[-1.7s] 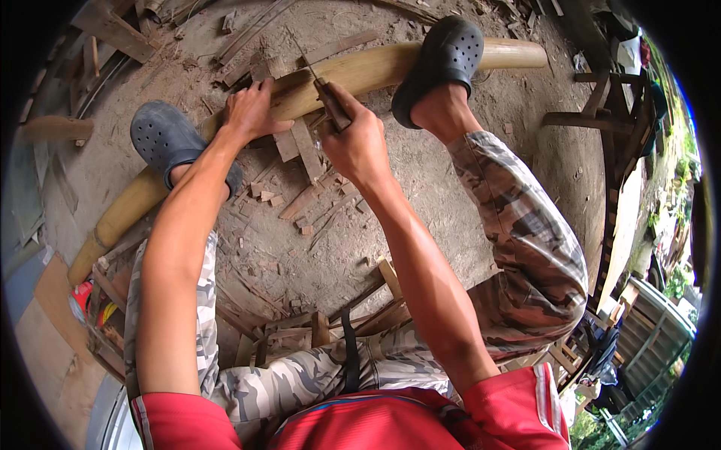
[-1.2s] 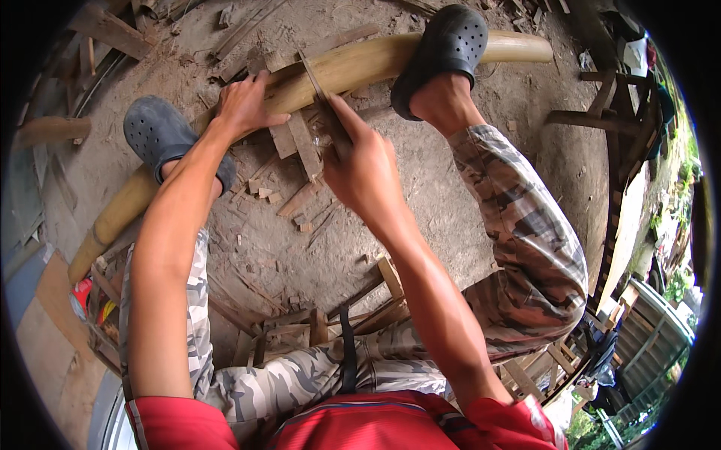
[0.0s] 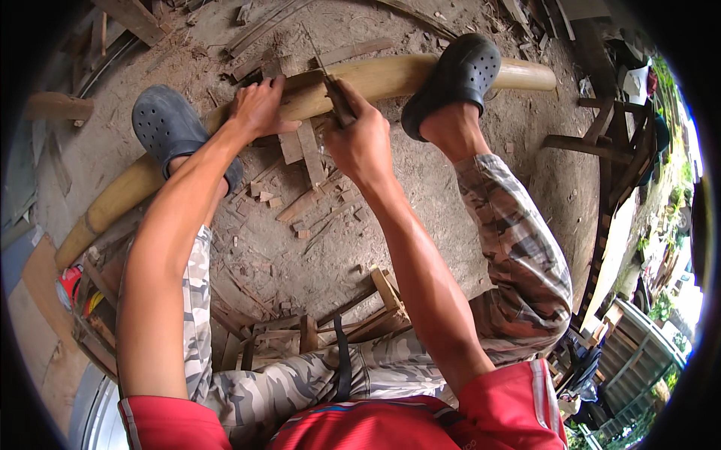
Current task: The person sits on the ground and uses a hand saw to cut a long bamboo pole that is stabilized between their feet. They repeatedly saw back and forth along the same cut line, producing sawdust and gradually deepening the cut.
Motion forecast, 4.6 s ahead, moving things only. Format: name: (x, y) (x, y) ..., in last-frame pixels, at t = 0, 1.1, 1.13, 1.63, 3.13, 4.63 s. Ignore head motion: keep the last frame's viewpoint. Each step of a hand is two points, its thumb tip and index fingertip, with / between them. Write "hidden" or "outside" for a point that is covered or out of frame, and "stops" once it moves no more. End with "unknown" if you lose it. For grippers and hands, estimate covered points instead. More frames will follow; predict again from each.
hand saw with wooden handle: (328, 78) (354, 161) (340, 134) (331, 98) (367, 164) (328, 81)
long bamboo pole: (309, 96) (296, 104) (297, 104) (302, 97) (286, 102) (298, 89)
left hand: (290, 127)/(276, 76) (283, 135)/(270, 87) (282, 135)/(270, 87) (285, 129)/(272, 80) (281, 137)/(256, 84) (278, 123)/(258, 76)
right hand: (343, 143)/(351, 100) (377, 222)/(374, 165) (370, 210)/(366, 154) (351, 149)/(351, 104) (386, 251)/(404, 203) (340, 135)/(346, 91)

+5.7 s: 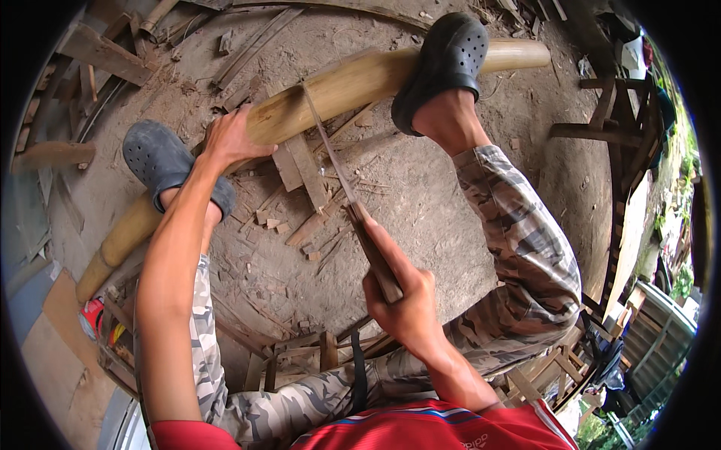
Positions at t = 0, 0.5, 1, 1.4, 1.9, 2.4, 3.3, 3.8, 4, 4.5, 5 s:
hand saw with wooden handle: (345, 187) (338, 151) (325, 114) (340, 154) (314, 108) (310, 92) (310, 96) (311, 99) (358, 197) (366, 199) (439, 244)
left hand: (270, 148)/(252, 107) (271, 147)/(253, 107) (277, 143)/(255, 102) (271, 147)/(249, 105) (277, 146)/(253, 102) (277, 145)/(257, 100) (271, 140)/(249, 103) (268, 140)/(253, 103) (263, 144)/(249, 107) (264, 141)/(250, 102) (355, 126)/(337, 87)
right hand: (372, 271)/(368, 213) (364, 223)/(360, 170) (344, 168)/(346, 119) (370, 226)/(364, 174) (341, 170)/(338, 115) (331, 147)/(330, 104) (330, 158)/(333, 108) (325, 160)/(330, 108) (379, 275)/(381, 225) (391, 279)/(392, 236) (452, 325)/(469, 295)

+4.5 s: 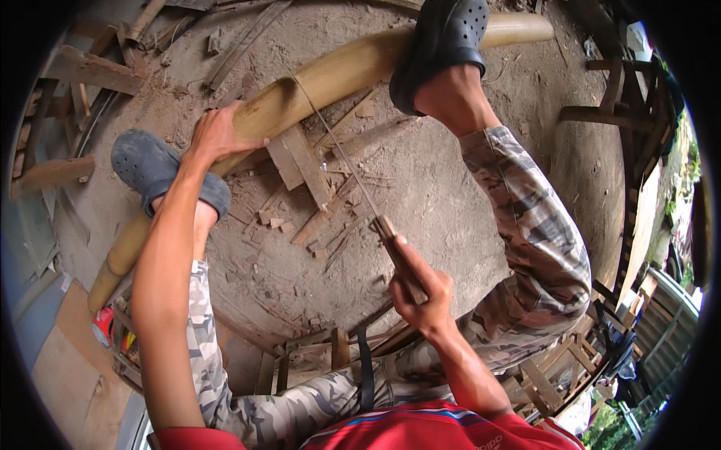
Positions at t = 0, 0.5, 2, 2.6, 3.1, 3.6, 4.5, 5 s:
hand saw with wooden handle: (368, 200) (446, 245) (425, 257) (434, 256) (437, 255) (442, 258) (431, 264) (389, 224)
long bamboo pole: (279, 106) (277, 117) (277, 122) (291, 150) (278, 143) (294, 147) (294, 138) (292, 139)
left hand: (261, 145)/(246, 106) (353, 125)/(333, 85) (255, 163)/(249, 108) (265, 189)/(267, 129) (350, 129)/(320, 84) (317, 175)/(291, 121) (318, 163)/(286, 113) (329, 151)/(295, 110)
right hand: (398, 282)/(397, 238) (462, 328)/(479, 298) (452, 343)/(464, 310) (452, 343)/(467, 311) (451, 340)/(468, 308) (454, 337)/(471, 308) (451, 344)/(464, 310) (407, 304)/(424, 260)

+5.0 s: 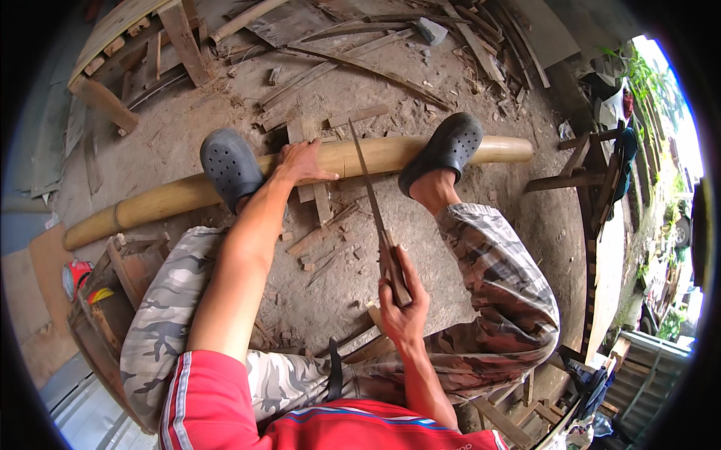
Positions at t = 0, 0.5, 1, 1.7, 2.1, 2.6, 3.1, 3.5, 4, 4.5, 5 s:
hand saw with wooden handle: (379, 216) (361, 214) (365, 206) (359, 182) (354, 178) (353, 166) (351, 175) (347, 168) (347, 175) (352, 185) (356, 212)
long bamboo pole: (309, 164) (315, 162) (318, 160) (323, 162) (324, 161) (325, 162) (322, 164) (322, 162) (320, 162) (315, 163) (321, 163)
left hand: (335, 179)/(316, 143) (326, 145)/(305, 152) (332, 144)/(305, 153) (334, 148)/(307, 147) (325, 150)/(300, 147) (335, 152)/(308, 145) (338, 150)/(308, 146) (335, 152)/(308, 148) (329, 149)/(304, 151) stops
right hand: (384, 282)/(400, 246) (369, 281)/(378, 246) (372, 270)/(380, 234) (360, 232)/(372, 191) (352, 228)/(362, 192) (356, 216)/(364, 182) (354, 221)/(362, 187) (352, 215)/(360, 181) (347, 224)/(357, 190) (359, 235)/(369, 200) (361, 259)/(370, 225)

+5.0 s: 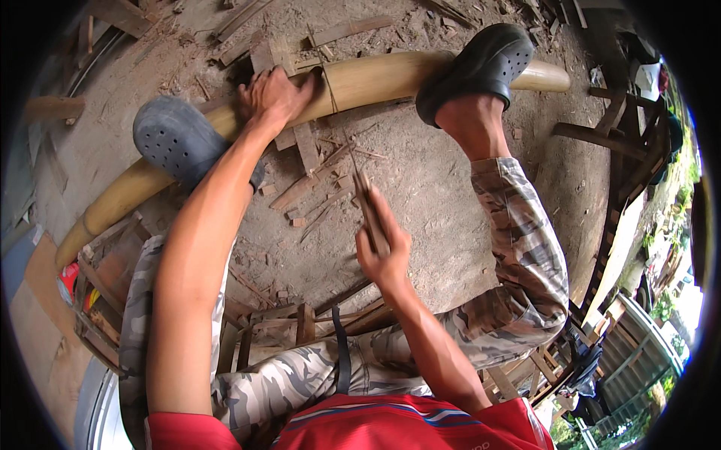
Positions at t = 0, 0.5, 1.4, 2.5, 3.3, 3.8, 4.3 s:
hand saw with wooden handle: (355, 165) (353, 191) (354, 159) (337, 105) (339, 86) (347, 115) (369, 170)
left hand: (314, 77)/(284, 84) (304, 75)/(275, 75) (311, 77)/(282, 79) (305, 66)/(281, 74) (308, 67)/(289, 70) (308, 74)/(286, 65) (307, 77)/(286, 70)
right hand: (363, 227)/(375, 184) (361, 253)/(373, 217) (357, 212)/(369, 175) (343, 175)/(357, 132) (354, 159)/(363, 105) (369, 189)/(373, 133) (393, 250)/(397, 191)

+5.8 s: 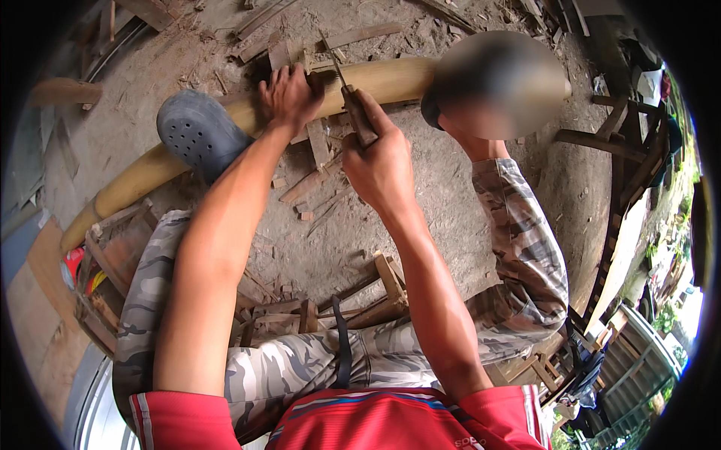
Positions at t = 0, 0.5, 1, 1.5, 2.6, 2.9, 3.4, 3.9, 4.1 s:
hand saw with wooden handle: (347, 90) (345, 112) (361, 178) (366, 190) (344, 95) (346, 88) (347, 93) (360, 157) (353, 130)
left hand: (313, 77)/(295, 71) (305, 72)/(291, 71) (302, 61)/(287, 67) (297, 59)/(285, 66) (301, 56)/(287, 71) (305, 62)/(292, 64) stops
right hand: (360, 158)/(364, 110) (368, 191)/(370, 138) (370, 246)/(381, 199) (372, 244)/(383, 201) (354, 156)/(367, 114) (355, 150)/(365, 104) (359, 160)/(371, 116) (376, 220)/(385, 174) (366, 190)/(376, 143)

